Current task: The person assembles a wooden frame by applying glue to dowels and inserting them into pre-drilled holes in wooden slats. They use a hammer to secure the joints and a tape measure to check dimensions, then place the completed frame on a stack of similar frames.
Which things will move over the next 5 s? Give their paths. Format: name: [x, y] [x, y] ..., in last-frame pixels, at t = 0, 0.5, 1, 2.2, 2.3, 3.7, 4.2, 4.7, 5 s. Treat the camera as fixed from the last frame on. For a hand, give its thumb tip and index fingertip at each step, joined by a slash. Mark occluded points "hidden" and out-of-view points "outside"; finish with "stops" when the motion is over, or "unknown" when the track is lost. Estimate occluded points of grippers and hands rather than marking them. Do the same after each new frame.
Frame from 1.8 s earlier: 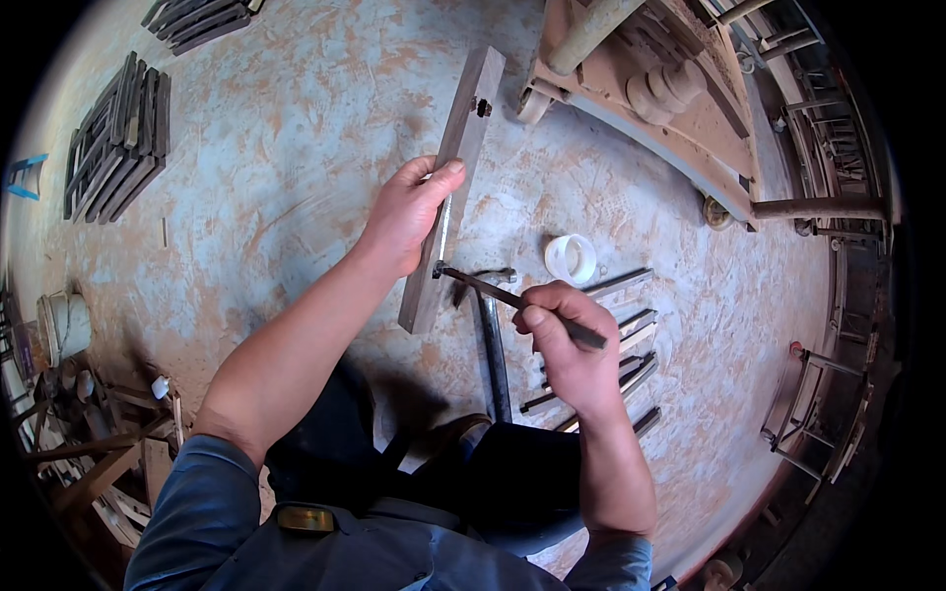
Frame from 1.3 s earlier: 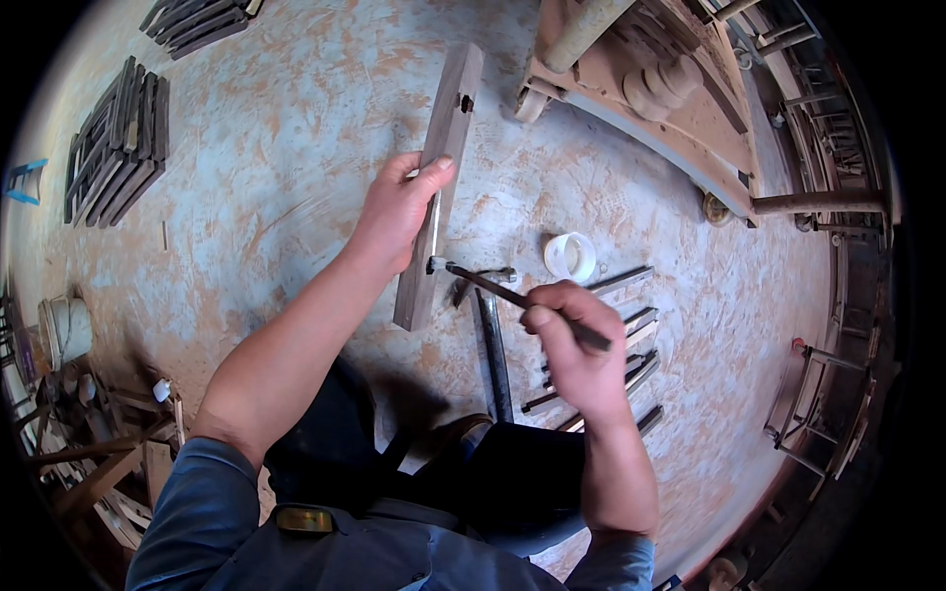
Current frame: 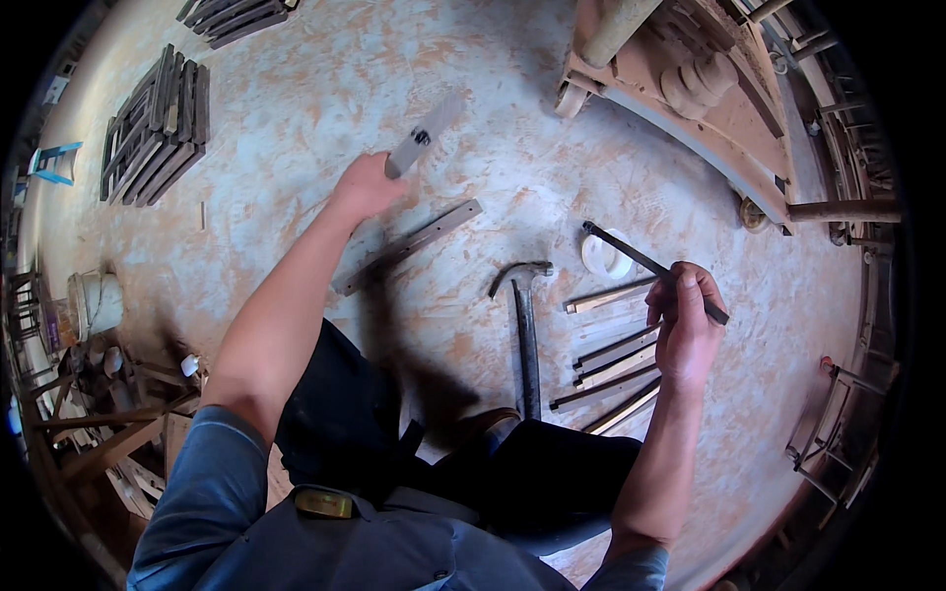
flat wooden slat with two mortises: [387, 177] [372, 216] [383, 225] stops
flat wooden slat with two mortises: [409, 244] [409, 244] [430, 237] [550, 232] [549, 231] [555, 244] [560, 260] stops
thin dark glue stick: [656, 270] [669, 275] [647, 273] [681, 262] [686, 258] [656, 250] [667, 248] [667, 251] [679, 254]
left hand: [402, 183]/[392, 172] [374, 224]/[372, 210] [416, 258]/[408, 237] [524, 236]/[528, 227] [524, 236]/[527, 227] [539, 259]/[534, 242] [537, 248]/[540, 254] [535, 245]/[539, 254] [530, 238]/[537, 250]
right hand: [688, 271]/[670, 268] [698, 276]/[681, 275] [656, 269]/[649, 270] [694, 259]/[685, 265] [703, 255]/[694, 262] [667, 243]/[653, 246] [685, 243]/[665, 244] [693, 247]/[673, 245] [706, 250]/[686, 249]

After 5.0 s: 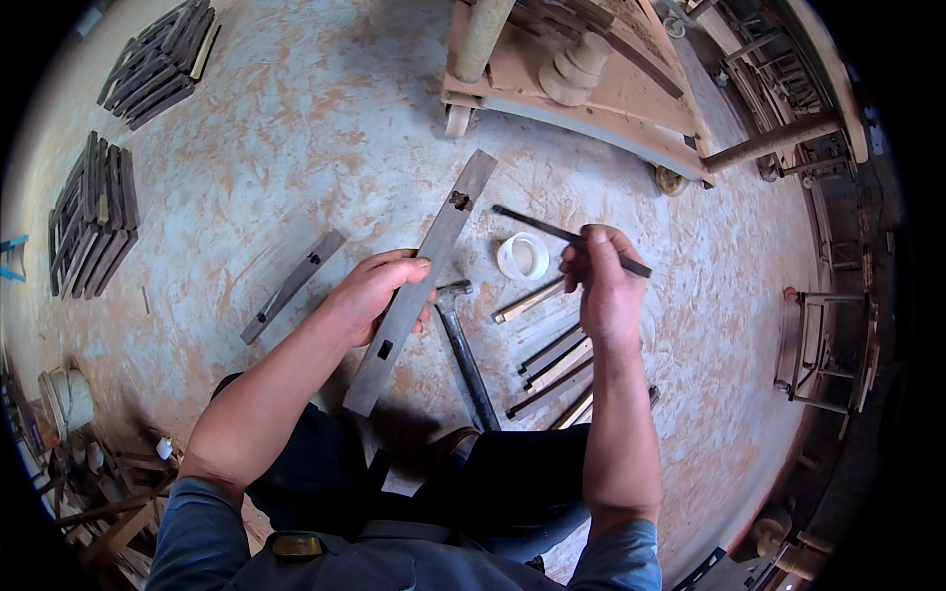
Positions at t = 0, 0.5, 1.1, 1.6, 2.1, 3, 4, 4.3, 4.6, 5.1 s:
flat wooden slat with two mortises: [420, 281] [371, 235] [341, 194] [340, 188] [351, 192] [349, 191] [346, 205] [333, 210] [313, 218] [323, 305]
thin dark glue stick: [572, 239] [553, 266] [557, 267] [512, 234] [464, 253] [457, 263] [491, 251] [563, 250] [547, 267] [553, 273]
left hand: [420, 264]/[432, 274] [361, 212]/[379, 212] [340, 187]/[351, 179] [348, 181]/[354, 179] [361, 184]/[366, 185] [355, 188]/[366, 181] [356, 184]/[365, 188] [355, 196]/[352, 203] [333, 213]/[324, 206] [322, 319]/[312, 312]
right hand: [598, 228]/[580, 232] [552, 262]/[551, 261] [573, 255]/[566, 261] [570, 225]/[552, 231] [491, 259]/[487, 258] [485, 260]/[476, 263] [535, 237]/[521, 247] [574, 235]/[568, 244] [560, 251]/[553, 257] [582, 260]/[578, 263]

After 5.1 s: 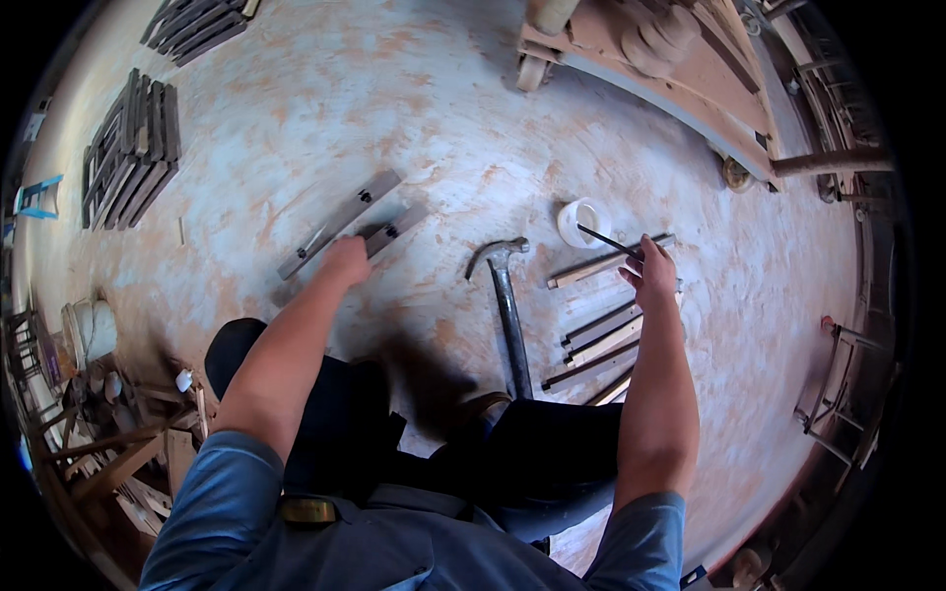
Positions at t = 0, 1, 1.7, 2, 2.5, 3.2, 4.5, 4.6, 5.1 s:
flat wooden slat with two mortises: [367, 247] [385, 255] stops
curved dark wooden rail with tenons and a pale patch: [594, 362] [594, 362] [594, 362] [594, 362] [594, 362] [604, 348] [540, 242] [476, 190] [390, 157]
left hand: [365, 261]/[355, 253] [432, 225]/[442, 198] unknown
right hand: [642, 236]/[637, 239] [672, 321]/[665, 326] [601, 398]/[597, 400] [607, 406]/[612, 405] [601, 423]/[595, 421] [580, 360]/[587, 371] [599, 305]/[566, 283] [581, 280]/[561, 280] [614, 246]/[603, 253]

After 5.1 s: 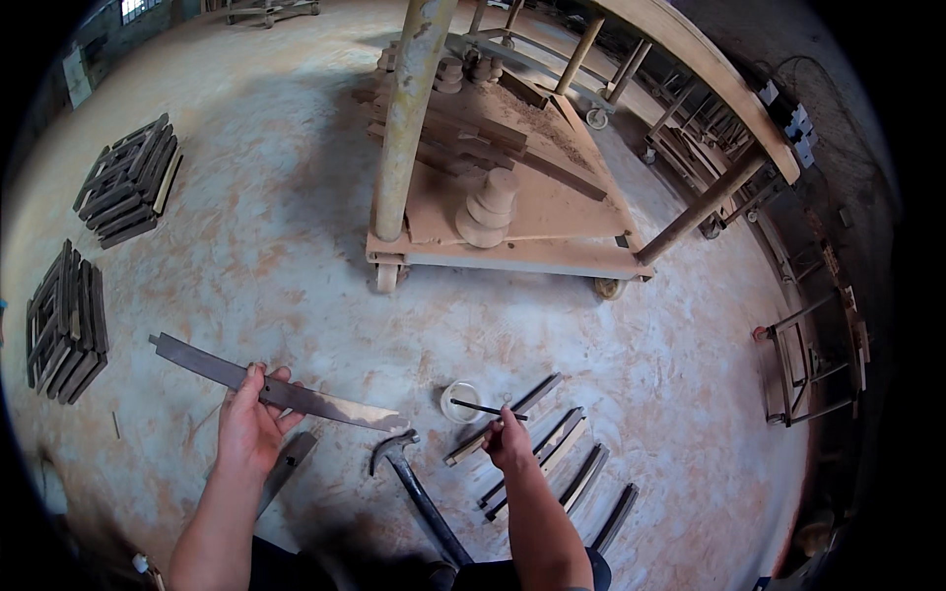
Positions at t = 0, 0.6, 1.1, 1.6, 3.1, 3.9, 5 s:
thin dark glue stick: [488, 409] [495, 411] [525, 402] [484, 419] [471, 418] [482, 416] [488, 408]
curved dark wooden rail with tenons and a pale patch: [275, 392] [273, 380] [252, 378] [255, 380] [250, 375] [230, 386] [261, 403]
left hand: [251, 368]/[264, 369] [278, 380]/[274, 363] [272, 361]/[274, 363] [265, 358]/[274, 366] [274, 389]/[264, 358] [281, 415]/[260, 388] [309, 418]/[299, 402]
right hand: [505, 409]/[498, 417] [506, 400]/[502, 410] [548, 394]/[541, 400] [510, 417]/[496, 415] [485, 417]/[478, 414] [498, 409]/[488, 416] [510, 417]/[500, 411]

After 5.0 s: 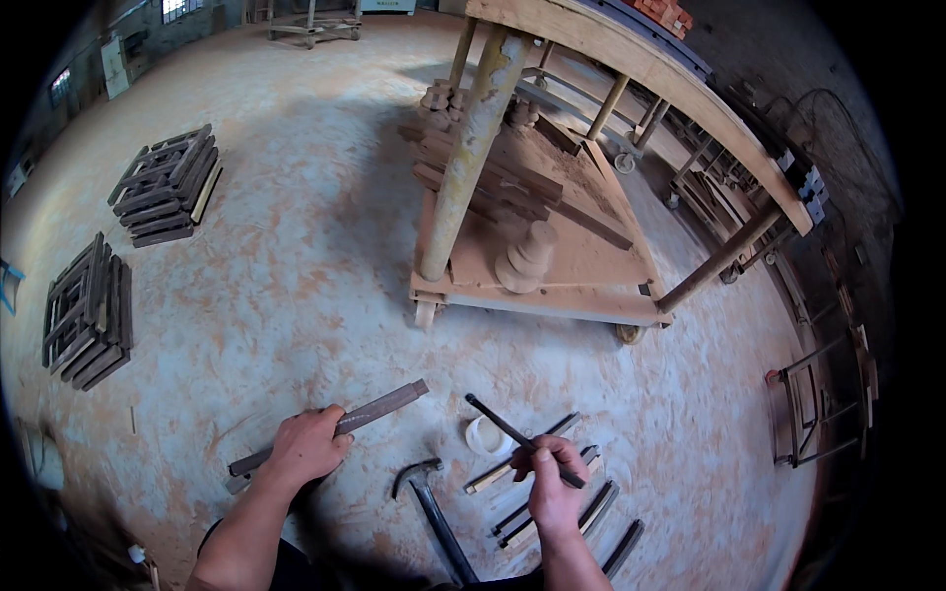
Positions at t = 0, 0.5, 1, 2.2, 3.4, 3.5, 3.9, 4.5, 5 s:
thin dark glue stick: [523, 440] [486, 453] [496, 451] [496, 448] [531, 429] [530, 431] [507, 447] stops
curved dark wooden rail with tenons and a pale patch: [334, 427] [337, 438] [334, 445] [355, 440] [324, 391] [318, 388] [276, 380] [288, 406] [254, 434]
left hand: [347, 439]/[337, 424] [353, 447]/[346, 432] [361, 455]/[346, 434] [365, 437]/[367, 447] [320, 385]/[334, 377] [311, 378]/[326, 371] [279, 369]/[277, 358] [293, 412]/[280, 392] [265, 442]/[258, 423]
right hand: [539, 449]/[530, 443] [489, 461]/[487, 456] [498, 459]/[495, 456] [500, 464]/[498, 457] [547, 419]/[538, 427] [543, 422]/[535, 430] [538, 443]/[530, 446] [565, 462]/[550, 471] [439, 530]/[462, 523]

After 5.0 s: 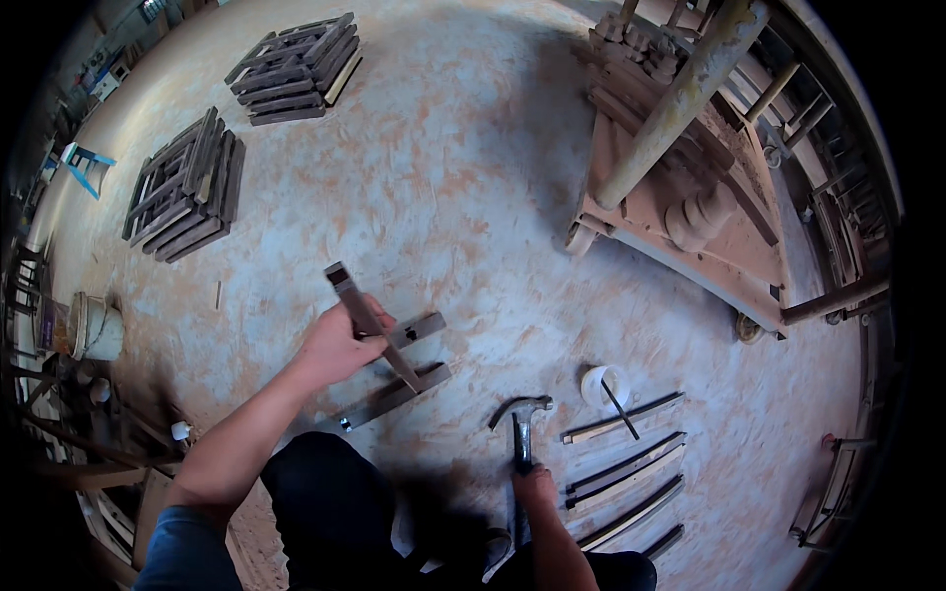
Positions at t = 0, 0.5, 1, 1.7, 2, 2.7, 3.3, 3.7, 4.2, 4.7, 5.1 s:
curved dark wooden rail with tenons and a pale patch: [372, 328] [348, 345] [362, 367] [390, 396] [385, 396] [371, 397] [389, 398] [386, 374] [374, 362] stops
claw hammer: [522, 462] [523, 460] [524, 459] [472, 455] [433, 485] [434, 492] [578, 442] [536, 502] [531, 517] stops
dark wooden rail with tenons: [662, 542] [662, 542] [662, 542] [662, 542] [662, 542] [662, 542] [662, 542] [662, 542] [662, 542] [648, 560] [650, 554]
left hand: [384, 339]/[381, 316] [351, 351]/[347, 325] [370, 383]/[369, 357] [397, 409]/[402, 389] [404, 413]/[409, 390] [405, 415]/[410, 391] [404, 413]/[405, 388] [396, 387]/[399, 370] [346, 380]/[360, 326] [292, 376]/[300, 342] [358, 444]/[350, 398]
right hand: [515, 471]/[537, 469] [512, 479]/[534, 471] [517, 476]/[534, 473] [499, 502]/[512, 450] [478, 519]/[495, 474] [468, 519]/[504, 492] [581, 477]/[600, 462] [531, 518]/[542, 512] [552, 525]/[559, 519] [586, 572]/[597, 582] [588, 567]/[596, 573]

